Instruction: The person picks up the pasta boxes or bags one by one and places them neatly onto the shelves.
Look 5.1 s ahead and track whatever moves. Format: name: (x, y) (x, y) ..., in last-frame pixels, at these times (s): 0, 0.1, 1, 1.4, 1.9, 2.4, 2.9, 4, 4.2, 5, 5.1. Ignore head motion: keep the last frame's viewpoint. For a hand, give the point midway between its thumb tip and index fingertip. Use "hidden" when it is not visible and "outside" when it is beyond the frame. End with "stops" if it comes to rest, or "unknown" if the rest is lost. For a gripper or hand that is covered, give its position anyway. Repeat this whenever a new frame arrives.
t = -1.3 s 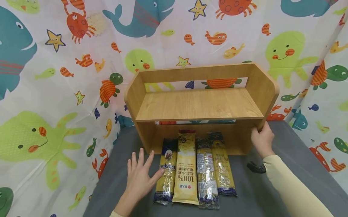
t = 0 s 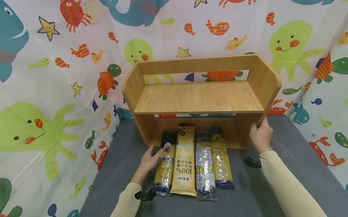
blue and yellow Ankara spaghetti bag: (165, 162) (165, 162) (166, 161) (167, 161) (165, 163) (168, 173) (202, 149) (244, 98) (247, 98) (244, 100) (245, 99)
left hand: (160, 146) (160, 147) (166, 155) (168, 155) (165, 155) (168, 160) (201, 132) (241, 92) (244, 91) (242, 94) (246, 98)

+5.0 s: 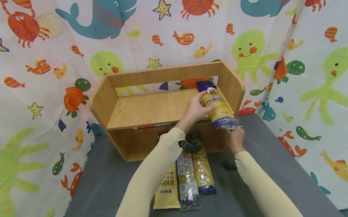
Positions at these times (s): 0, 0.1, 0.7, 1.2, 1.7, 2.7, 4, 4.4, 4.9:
pale yellow 100% pasta bag: (169, 175) (169, 175) (169, 175) (169, 175) (169, 175) (169, 175) (169, 175) (150, 175) (152, 175)
left hand: (212, 99) (216, 103) (224, 117) (225, 112) (198, 116) (148, 163) (161, 168) (164, 169) (167, 168)

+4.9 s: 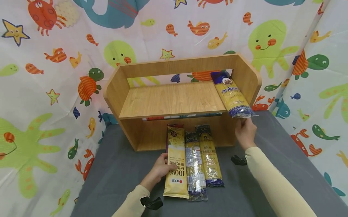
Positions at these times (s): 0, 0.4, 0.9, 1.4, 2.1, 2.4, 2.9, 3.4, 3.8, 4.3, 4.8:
pale yellow 100% pasta bag: (177, 161) (178, 161) (178, 164) (182, 174) (198, 166) (204, 156) (207, 115) (209, 102) (209, 99) stops
left hand: (176, 160) (177, 159) (175, 161) (179, 167) (193, 154) (197, 142) (202, 111) (206, 101) (208, 97) (209, 96) (211, 95)

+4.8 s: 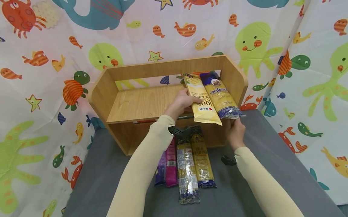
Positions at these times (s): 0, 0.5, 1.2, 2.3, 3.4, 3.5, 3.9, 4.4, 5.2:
left hand: (201, 97) (195, 93) (209, 112) (189, 118) (149, 159) (149, 158) (154, 155) (159, 150) (165, 155)

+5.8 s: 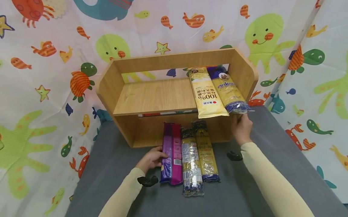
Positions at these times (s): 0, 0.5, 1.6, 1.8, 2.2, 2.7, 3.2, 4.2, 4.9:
pink and purple pasta bag: (172, 153) (170, 160) (168, 174) (167, 172) (161, 144) (167, 109) (170, 103) (182, 96) (181, 96)
left hand: (170, 153) (168, 159) (163, 172) (160, 168) (156, 139) (161, 107) (166, 101) (179, 95) (171, 91)

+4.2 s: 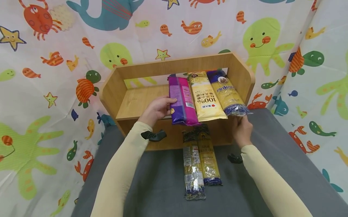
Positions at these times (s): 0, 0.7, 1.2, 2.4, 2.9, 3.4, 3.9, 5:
left hand: (178, 99) (171, 95) (177, 111) (183, 107) (171, 117) (171, 151) (178, 161) (186, 158)

